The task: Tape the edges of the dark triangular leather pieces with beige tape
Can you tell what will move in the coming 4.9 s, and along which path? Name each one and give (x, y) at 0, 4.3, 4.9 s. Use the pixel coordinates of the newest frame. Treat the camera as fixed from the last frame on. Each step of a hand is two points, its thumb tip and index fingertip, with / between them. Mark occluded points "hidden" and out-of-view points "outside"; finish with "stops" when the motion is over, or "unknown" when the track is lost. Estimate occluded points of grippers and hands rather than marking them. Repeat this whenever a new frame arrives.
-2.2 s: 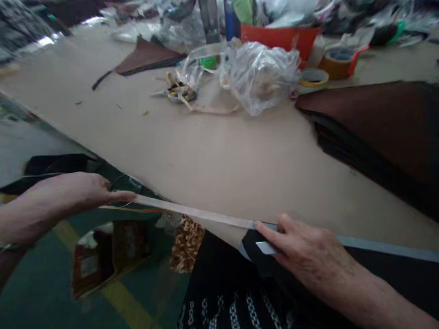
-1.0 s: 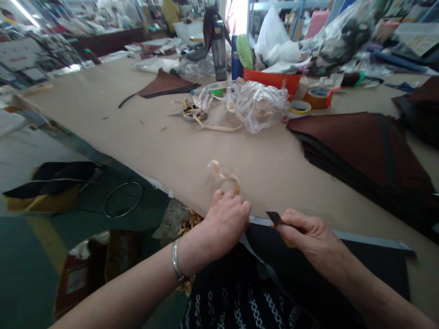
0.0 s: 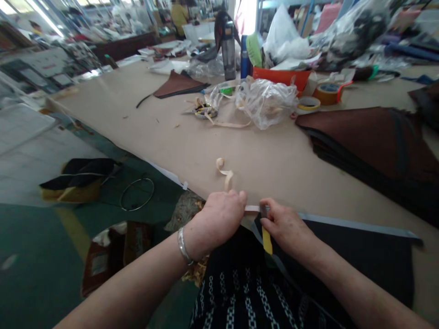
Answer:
dark triangular leather piece: (367, 139) hidden (321, 194)
yellow-handled blade knife: (266, 228) hidden (289, 214)
beige tape strip: (228, 178) (226, 198) (252, 211)
left hand: (240, 209)/(241, 207) (225, 205)/(224, 205) (249, 221)/(244, 235)

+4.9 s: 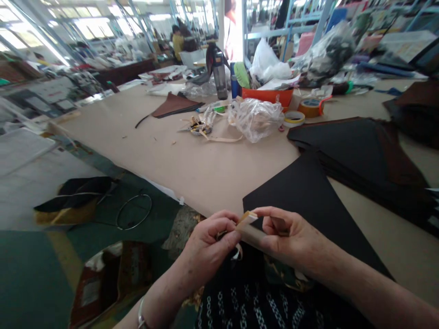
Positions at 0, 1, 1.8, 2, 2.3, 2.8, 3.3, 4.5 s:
yellow-handled blade knife: (278, 225) (274, 241) (411, 267) (375, 277) (357, 273) outside outside (356, 266)
beige tape strip: (244, 224) (246, 247) (321, 263) (335, 266) (331, 264) (338, 252) (327, 249) (313, 247)
left hand: (242, 234)/(238, 248) (249, 257)/(237, 276) (319, 263)/(304, 269) (331, 271)/(313, 277) (332, 271)/(315, 276) (290, 237)/(274, 238) (293, 230)/(277, 235) (294, 236)/(277, 239)
right hand: (257, 241)/(248, 219) (258, 250)/(256, 250) (362, 261)/(351, 254) (344, 272)/(340, 269) (337, 268)/(340, 277) outside (419, 301)/(416, 309) (347, 265)/(344, 271)

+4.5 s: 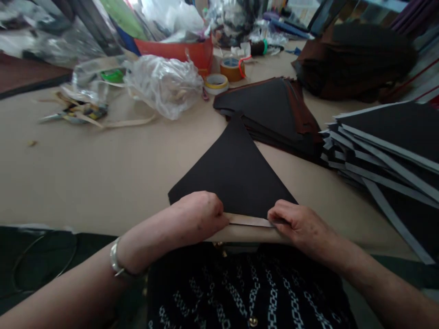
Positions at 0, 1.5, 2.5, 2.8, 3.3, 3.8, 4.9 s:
yellow-handled blade knife: (280, 220) (262, 244) (261, 245) (262, 246) (262, 245) (262, 245) (260, 238)
beige tape strip: (246, 220) (202, 215) (145, 224) (165, 239) (203, 228) (199, 229) (179, 222)
left hand: (225, 219)/(208, 230) (163, 213)/(158, 223) unknown
right hand: (274, 222)/(273, 229) (268, 226)/(247, 221) (268, 226)/(245, 223) stops

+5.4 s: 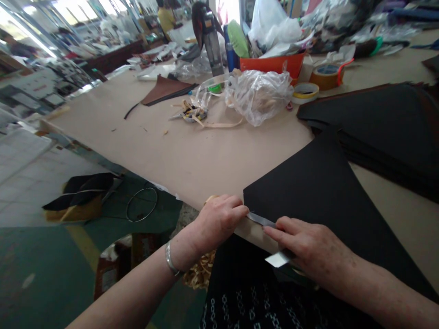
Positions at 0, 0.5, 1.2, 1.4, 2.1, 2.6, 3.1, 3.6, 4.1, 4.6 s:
yellow-handled blade knife: (280, 259) (274, 256) (271, 255) (267, 254) (307, 230) (344, 209) (289, 235) (271, 228) (256, 232) (252, 233)
beige tape strip: (250, 216) (247, 213) (247, 213) (247, 212) (237, 212) (243, 213) (246, 215) (243, 214) stops
left hand: (241, 214)/(243, 216) (238, 212)/(244, 212) (239, 212)/(244, 209) (237, 213)/(243, 209) (235, 208)/(232, 206) (242, 208)/(238, 212) (242, 208)/(239, 214) (238, 208)/(239, 211) stops
right hand: (286, 244)/(264, 233) (285, 242)/(258, 225) (280, 251)/(256, 221) (273, 254)/(252, 219) (273, 245)/(245, 216) (320, 219)/(316, 216) (292, 239)/(284, 235) (259, 216)/(257, 220) (252, 220)/(247, 205) (250, 220)/(245, 205)

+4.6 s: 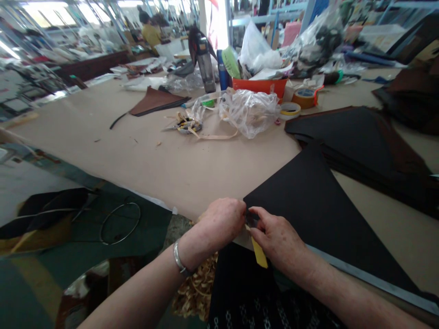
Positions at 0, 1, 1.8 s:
beige tape strip: (246, 225) (246, 226) (233, 236)
left hand: (240, 216)/(240, 220) (242, 218)/(242, 222) (233, 229)/(234, 227)

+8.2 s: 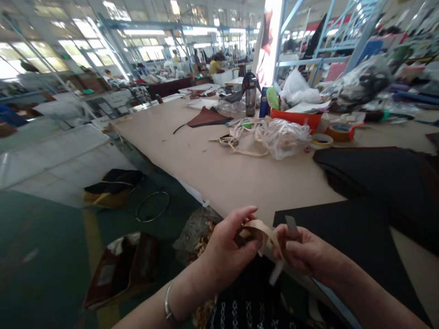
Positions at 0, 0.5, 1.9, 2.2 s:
yellow-handled blade knife: (292, 230) (319, 252) (348, 270) (337, 264)
beige tape strip: (264, 231) (274, 248) (271, 247) (257, 246)
left hand: (257, 241)/(257, 210) (251, 255)/(251, 220) (224, 222)/(213, 208) (213, 235)/(209, 223)
right hand: (283, 246)/(274, 246) (292, 264)/(291, 272) (323, 285)/(329, 304) (323, 278)/(332, 291)

